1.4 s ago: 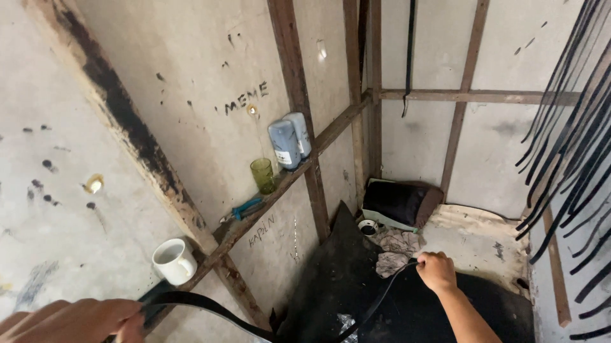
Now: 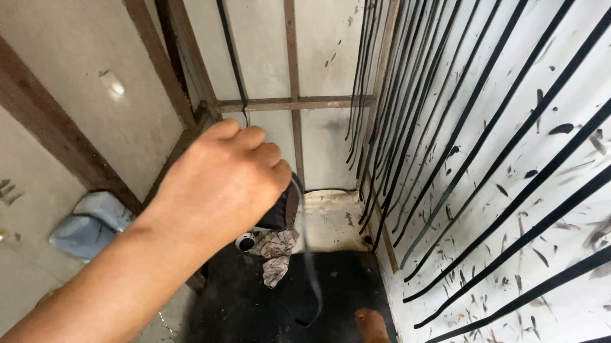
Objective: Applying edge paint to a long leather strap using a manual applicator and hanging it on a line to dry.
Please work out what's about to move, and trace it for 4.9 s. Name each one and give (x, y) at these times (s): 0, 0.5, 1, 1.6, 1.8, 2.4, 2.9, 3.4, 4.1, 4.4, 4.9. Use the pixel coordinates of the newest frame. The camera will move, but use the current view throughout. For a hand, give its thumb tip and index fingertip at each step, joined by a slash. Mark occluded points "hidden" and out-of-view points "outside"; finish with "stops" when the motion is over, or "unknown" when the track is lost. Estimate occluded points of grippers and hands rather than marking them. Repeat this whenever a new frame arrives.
long black leather strap: (307, 252) (305, 228) (351, 189) (396, 124) (415, 97) (445, 61) (450, 55) (448, 52) (442, 49) (442, 51) (436, 46)
left hand: (244, 175)/(254, 188) (315, 139)/(308, 154) (362, 125)/(352, 130) (398, 10)/(407, 0) outside outside outside outside outside outside outside
right hand: (362, 314)/(355, 318) (375, 211)/(376, 203) (356, 141)/(355, 135) (407, 79)/(410, 80) (435, 47)/(444, 44) outside outside outside outside outside outside

